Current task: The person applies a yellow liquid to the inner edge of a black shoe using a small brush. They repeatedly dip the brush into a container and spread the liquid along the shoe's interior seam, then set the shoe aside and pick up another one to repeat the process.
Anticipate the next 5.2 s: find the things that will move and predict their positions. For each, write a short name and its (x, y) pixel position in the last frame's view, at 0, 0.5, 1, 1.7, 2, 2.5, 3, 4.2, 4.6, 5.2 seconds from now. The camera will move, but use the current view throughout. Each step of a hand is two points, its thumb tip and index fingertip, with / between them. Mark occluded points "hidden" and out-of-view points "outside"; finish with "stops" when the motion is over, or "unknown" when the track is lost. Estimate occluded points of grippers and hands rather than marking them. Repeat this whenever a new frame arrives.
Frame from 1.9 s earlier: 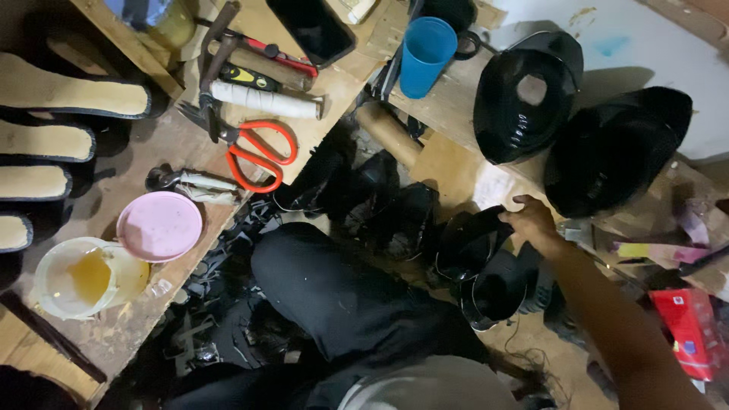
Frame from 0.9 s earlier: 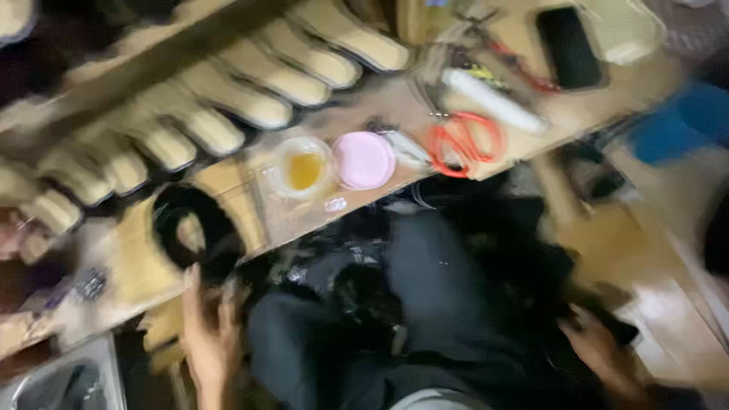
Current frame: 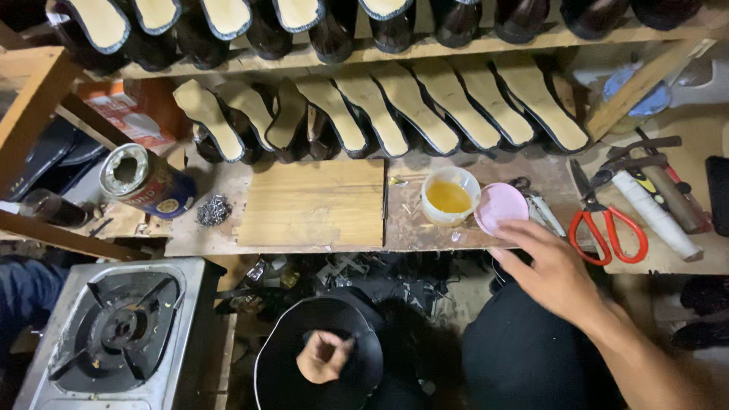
black shoe upper: (319, 353) (348, 375) (394, 374) (411, 383) (410, 369) (402, 365) (396, 347) (394, 292) (401, 290) (386, 291)
left hand: (352, 332)/(344, 331) (335, 356)/(343, 347) (387, 335)/(388, 339) (407, 336)/(404, 338) (401, 325)/(398, 320) (393, 311)/(406, 307) (371, 283)/(390, 277) (407, 253)/(423, 247) (408, 241)/(427, 232) (408, 281)/(417, 287)
right hand: (499, 258)/(501, 235) (441, 236)/(449, 204) (455, 335)/(440, 319) (457, 357)/(443, 359) (445, 357)/(436, 317) (449, 338)/(427, 328) (447, 339)/(432, 307) (459, 273)/(439, 249) (465, 259)/(445, 247) (442, 245)/(435, 214)

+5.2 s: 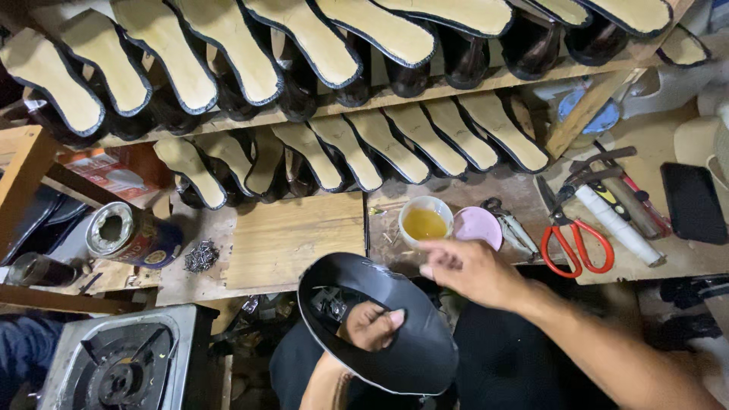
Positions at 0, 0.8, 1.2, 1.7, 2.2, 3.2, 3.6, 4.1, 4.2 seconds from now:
black shoe upper: (379, 323) (377, 318) (370, 313) (358, 337) (338, 344) (351, 356) (363, 346) (365, 339) (368, 335)
left hand: (399, 311)/(407, 316) (396, 310)/(412, 303) (390, 301)/(394, 313) (403, 330)/(396, 353) (382, 331)/(385, 347) (394, 340)/(396, 363) (384, 324)/(372, 343) (382, 319)/(382, 336) (392, 313)/(391, 337)
right hand: (426, 276)/(418, 246) (439, 295)/(413, 281) (438, 297)/(421, 297) (427, 279)/(418, 258) (431, 297)/(409, 290) (426, 302)/(409, 304) (415, 253)/(415, 220) (429, 289)/(414, 279) (428, 302)/(409, 292)

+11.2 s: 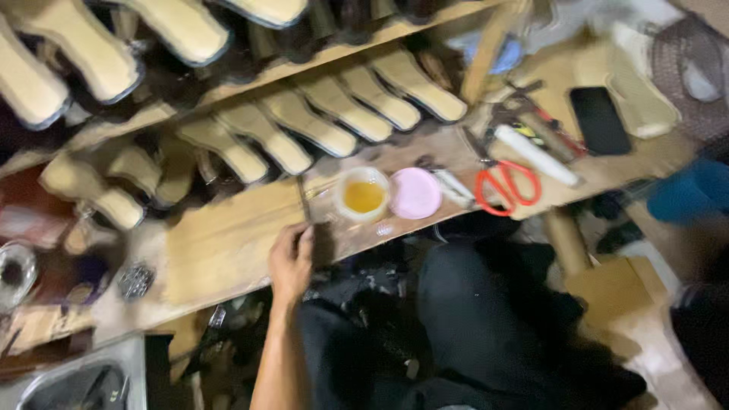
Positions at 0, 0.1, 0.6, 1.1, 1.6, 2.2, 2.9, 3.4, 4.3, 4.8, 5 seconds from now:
stack of black shoe uppers: hidden (581, 290) (234, 236) (244, 235) stops
black shoe upper: hidden hidden hidden hidden hidden (276, 384) (308, 364) (361, 331) (364, 325) (352, 324) (345, 328)
left hand: (307, 233)/(307, 226) (297, 233)/(298, 223) (248, 324)/(240, 310) (304, 292)/(283, 269) (307, 292)/(296, 274) (268, 362)/(249, 367) (317, 329)/(318, 331) (365, 285)/(374, 280) (345, 272)/(339, 252) (334, 270)/(337, 274) (327, 268)/(329, 275)

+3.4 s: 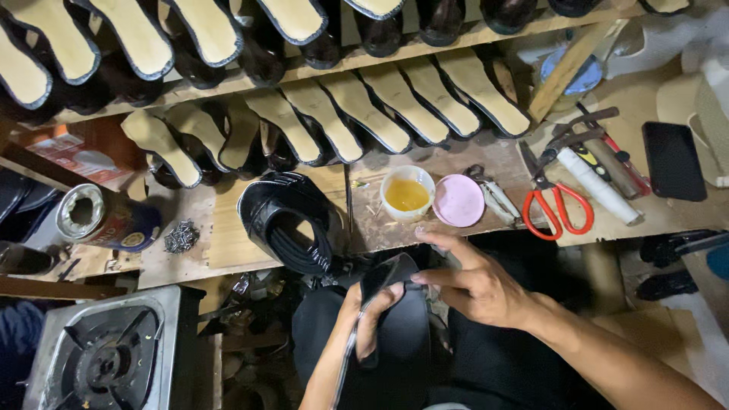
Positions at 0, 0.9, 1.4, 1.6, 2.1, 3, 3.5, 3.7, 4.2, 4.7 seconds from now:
black shoe upper: (387, 333) (391, 327) (376, 323) (369, 326) (374, 318) (362, 299) (333, 293) (339, 330) (319, 345) (342, 338)
left hand: (398, 288)/(408, 285) (381, 272)/(378, 251) (368, 267)/(369, 272) (361, 264)/(362, 272) (356, 255)/(362, 256) (379, 279)/(378, 291) (354, 270)/(363, 268) (382, 306)/(385, 323) (361, 313)/(369, 336) (388, 317)/(401, 318)
right hand: (442, 294)/(417, 281) (437, 304)/(420, 276) (410, 222)/(423, 208) (402, 241)/(405, 235) (425, 295)/(406, 281) (423, 291)/(405, 283) (421, 307)/(403, 288) (413, 291)/(396, 257) (401, 220)/(415, 206) (429, 291)/(401, 289)

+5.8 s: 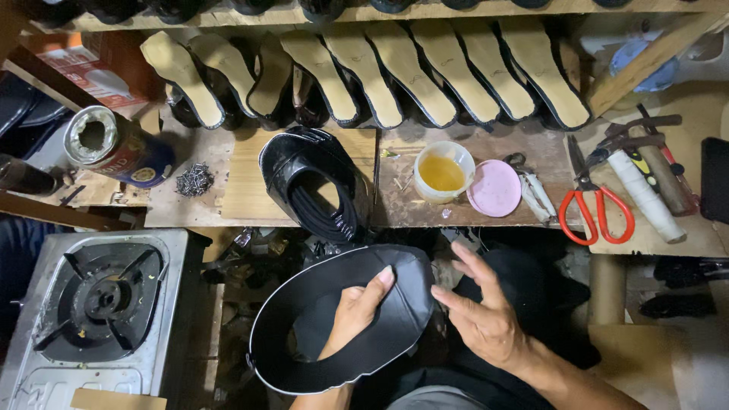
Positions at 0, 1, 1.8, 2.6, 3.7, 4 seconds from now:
black shoe upper: (342, 319) (365, 325) (384, 307) (391, 282) (399, 287) (395, 303)
left hand: (386, 273)/(404, 296) (389, 292)/(382, 292) (396, 283)/(394, 283) (403, 266)/(403, 274) (420, 297)/(428, 287) (424, 330)/(440, 296)
right hand: (451, 302)/(434, 291) (458, 230)/(456, 208) (442, 282)/(417, 258) (436, 315)/(433, 275) (458, 321)/(442, 315) (468, 304)/(452, 296)

